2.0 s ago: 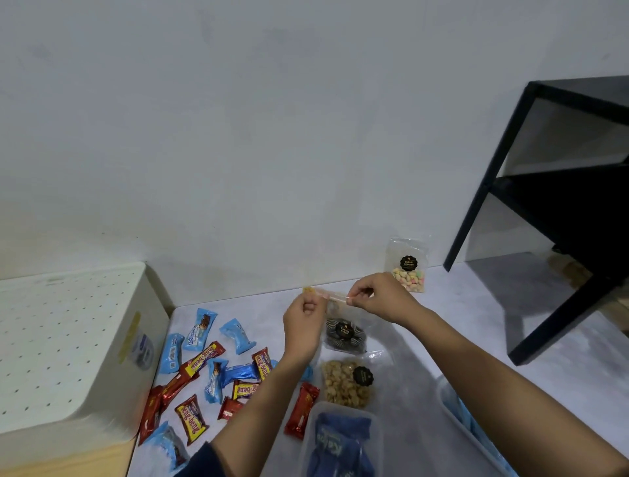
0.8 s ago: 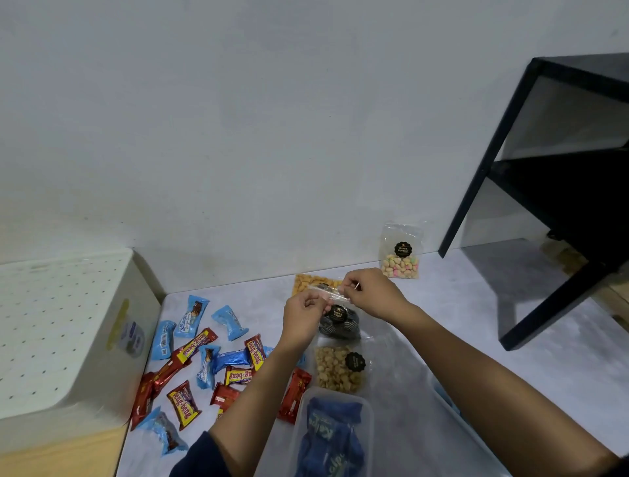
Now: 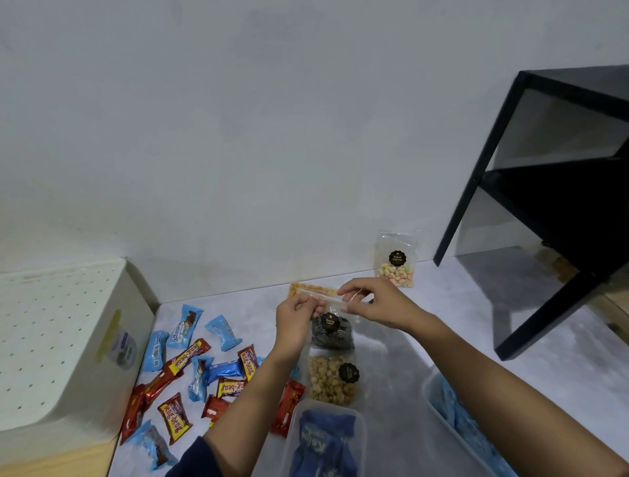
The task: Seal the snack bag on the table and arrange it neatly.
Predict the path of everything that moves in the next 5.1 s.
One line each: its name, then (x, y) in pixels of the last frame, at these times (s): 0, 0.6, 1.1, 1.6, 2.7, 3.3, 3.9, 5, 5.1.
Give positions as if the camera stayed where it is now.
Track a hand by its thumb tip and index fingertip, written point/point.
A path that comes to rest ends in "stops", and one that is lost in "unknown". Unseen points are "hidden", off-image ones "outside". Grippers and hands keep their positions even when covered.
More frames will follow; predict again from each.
clear bag of dark snacks: (332, 326) (368, 306) (402, 269) stops
clear bag of pale tan snacks: (339, 379) (339, 379) (339, 379) (339, 379) (348, 359) (358, 331) (361, 331) (357, 338) (356, 337)
left hand: (316, 301)/(323, 305) (359, 303)/(337, 267) (392, 263)/(379, 232) (377, 275)/(363, 245) (343, 325)/(351, 317) (330, 310)/(336, 302) (340, 306)/(343, 302) (333, 308)/(341, 313) (331, 307)/(340, 312)
right hand: (342, 308)/(338, 297) (391, 269)/(381, 264) (426, 232)/(426, 225) (425, 248)/(428, 231) (374, 330)/(369, 317) (384, 308)/(385, 302) (383, 305)/(385, 306) (361, 307)/(359, 310) (359, 306)/(357, 309)

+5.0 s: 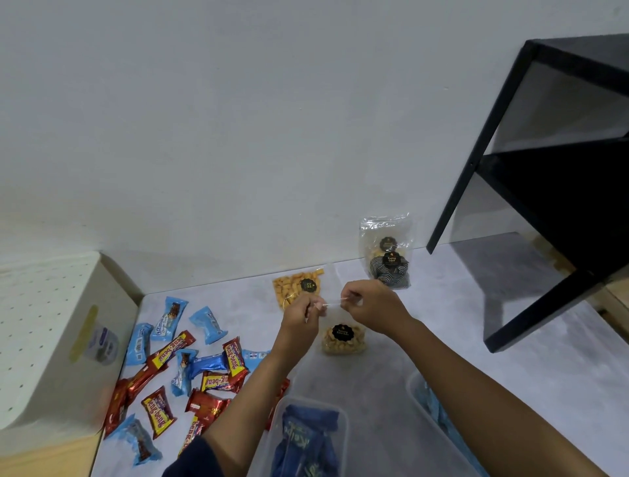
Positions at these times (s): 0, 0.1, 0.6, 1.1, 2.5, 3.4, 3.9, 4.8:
clear bag of pale tan snacks: (343, 331) (339, 331) (331, 337) (335, 349) (296, 364) (290, 373) (294, 361) (310, 356)
left hand: (316, 303)/(325, 309) (315, 302)/(324, 308) (318, 306)/(325, 312) (315, 304)/(320, 309) (310, 314)/(312, 317) (309, 319)/(313, 320) (304, 311)/(307, 312) (327, 307)/(329, 311)
right hand: (346, 302)/(344, 306) (343, 302)/(341, 305) (336, 305)/(341, 312) (363, 304)/(355, 312) (319, 309)/(324, 315) (318, 317)/(319, 321) (339, 312)/(335, 319) (353, 311)/(349, 316)

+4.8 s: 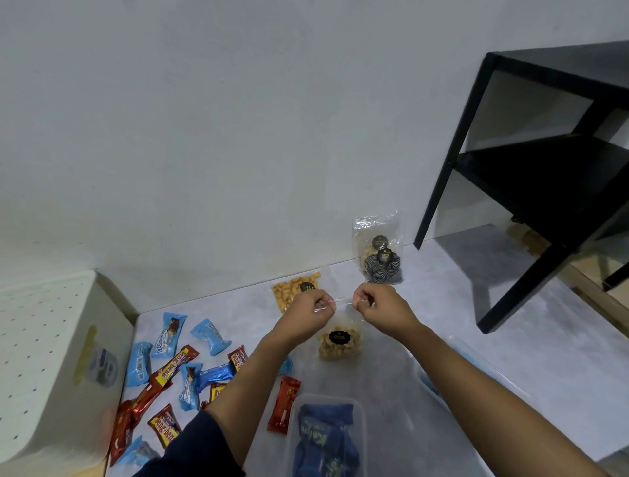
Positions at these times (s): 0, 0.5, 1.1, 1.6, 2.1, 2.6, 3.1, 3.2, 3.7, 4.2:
clear bag of pale tan snacks: (339, 333) (337, 337) (336, 338) (335, 340) (338, 336) (345, 330) (348, 304) (347, 300) (328, 265) (326, 257)
clear bag of orange snacks: (301, 287) (301, 287) (301, 287) (301, 287) (301, 287) (301, 287) (301, 282) (295, 286) (266, 303) (263, 305)
left hand: (333, 303)/(336, 307) (332, 305)/(335, 308) (333, 304)/(333, 306) (330, 310)/(333, 311) (328, 306)/(332, 302) (322, 297)/(326, 300) (317, 299)/(306, 282) (307, 301)/(299, 282) (281, 311)/(264, 299) (273, 320)/(258, 306)
right hand: (358, 304)/(355, 309) (349, 308)/(347, 312) (339, 310)/(339, 314) (340, 311)/(339, 319) (356, 307)/(359, 313) (353, 298)/(353, 303) (359, 267)/(355, 264) (352, 260)/(347, 258) (338, 234)/(334, 234) (342, 229)/(336, 221)

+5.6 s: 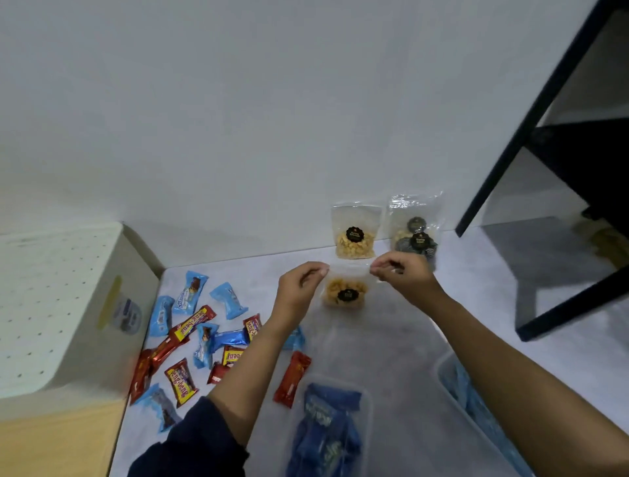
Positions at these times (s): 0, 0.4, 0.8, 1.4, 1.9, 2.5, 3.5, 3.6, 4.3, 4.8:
clear bag of orange snacks: (346, 289) (386, 301) (391, 305) (387, 307) (388, 311) (386, 312) (384, 308) (382, 307) (379, 304) (377, 293)
left hand: (323, 271)/(328, 268) (361, 277)/(366, 276) (359, 284)/(375, 282) (360, 281)/(370, 283) (368, 283)/(376, 284) (360, 285)/(369, 287) (369, 278)/(376, 281) (369, 276)/(375, 279) (378, 265)/(380, 265) (355, 261)/(358, 258)
right hand: (371, 271)/(370, 269) (414, 275)/(409, 279) (402, 282)/(405, 286) (386, 281)/(388, 283) (387, 284)/(384, 288) (380, 279)/(376, 283) (402, 279)/(403, 280) (413, 274)/(413, 280) (403, 265)/(401, 272) (404, 255)/(397, 254)

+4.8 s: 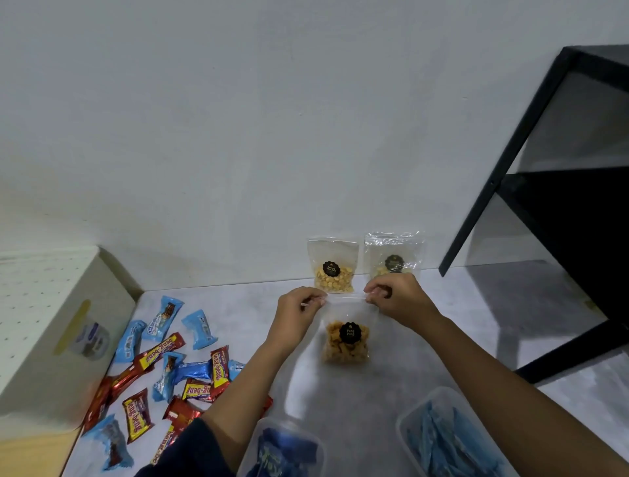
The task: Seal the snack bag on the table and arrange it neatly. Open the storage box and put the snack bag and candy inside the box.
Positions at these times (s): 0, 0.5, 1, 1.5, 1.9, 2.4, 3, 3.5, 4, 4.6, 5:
clear bag of orange snacks: (347, 332) (343, 287) stops
white perforated box lid: (32, 300) (32, 300) (32, 300) (32, 300) (32, 300) (32, 300) (34, 315) (7, 319) outside outside outside
left hand: (322, 298)/(327, 295) (320, 264)/(321, 258) (318, 257)/(322, 253) (258, 258)/(253, 246) (34, 358)/(32, 326) outside outside outside outside outside outside
right hand: (373, 295)/(367, 294) (363, 256)/(359, 255) (366, 255)/(360, 250) (328, 254)/(324, 245) (164, 331)/(172, 300) outside outside/(56, 311) outside/(51, 315) outside outside outside

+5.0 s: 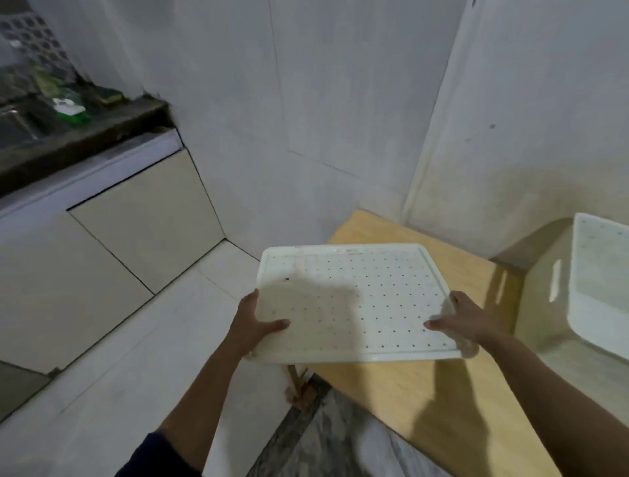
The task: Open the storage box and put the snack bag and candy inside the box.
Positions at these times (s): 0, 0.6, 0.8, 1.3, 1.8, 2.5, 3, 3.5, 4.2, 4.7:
white perforated box lid: (354, 301) (365, 313) (363, 315) (487, 318) stops
left hand: (293, 324)/(264, 298) (304, 333)/(280, 306) (311, 313)/(290, 291) (570, 274)/(530, 223) outside outside outside outside outside outside
right hand: (427, 324)/(447, 299) (431, 349)/(452, 327) (440, 339)/(453, 315) outside unknown

